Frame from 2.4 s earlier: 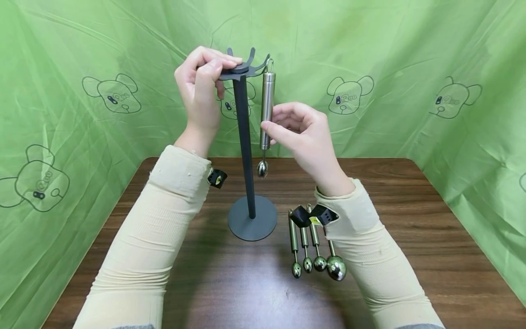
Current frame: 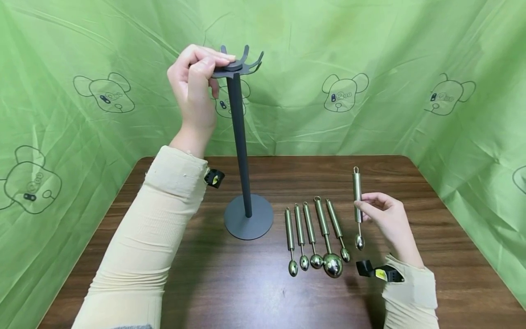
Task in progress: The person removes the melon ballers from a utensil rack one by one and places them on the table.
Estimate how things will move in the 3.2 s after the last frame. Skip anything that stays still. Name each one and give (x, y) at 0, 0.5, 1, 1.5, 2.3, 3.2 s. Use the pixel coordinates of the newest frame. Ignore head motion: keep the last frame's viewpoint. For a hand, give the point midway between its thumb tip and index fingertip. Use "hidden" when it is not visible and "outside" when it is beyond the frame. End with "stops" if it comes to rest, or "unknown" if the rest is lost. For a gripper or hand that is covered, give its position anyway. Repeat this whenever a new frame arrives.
small steel melon baller: (358, 207) (361, 213) (361, 219) (354, 224) (350, 227) (348, 228)
right hand: (358, 202) (362, 206) (362, 213) (354, 219) (349, 224) (348, 225)

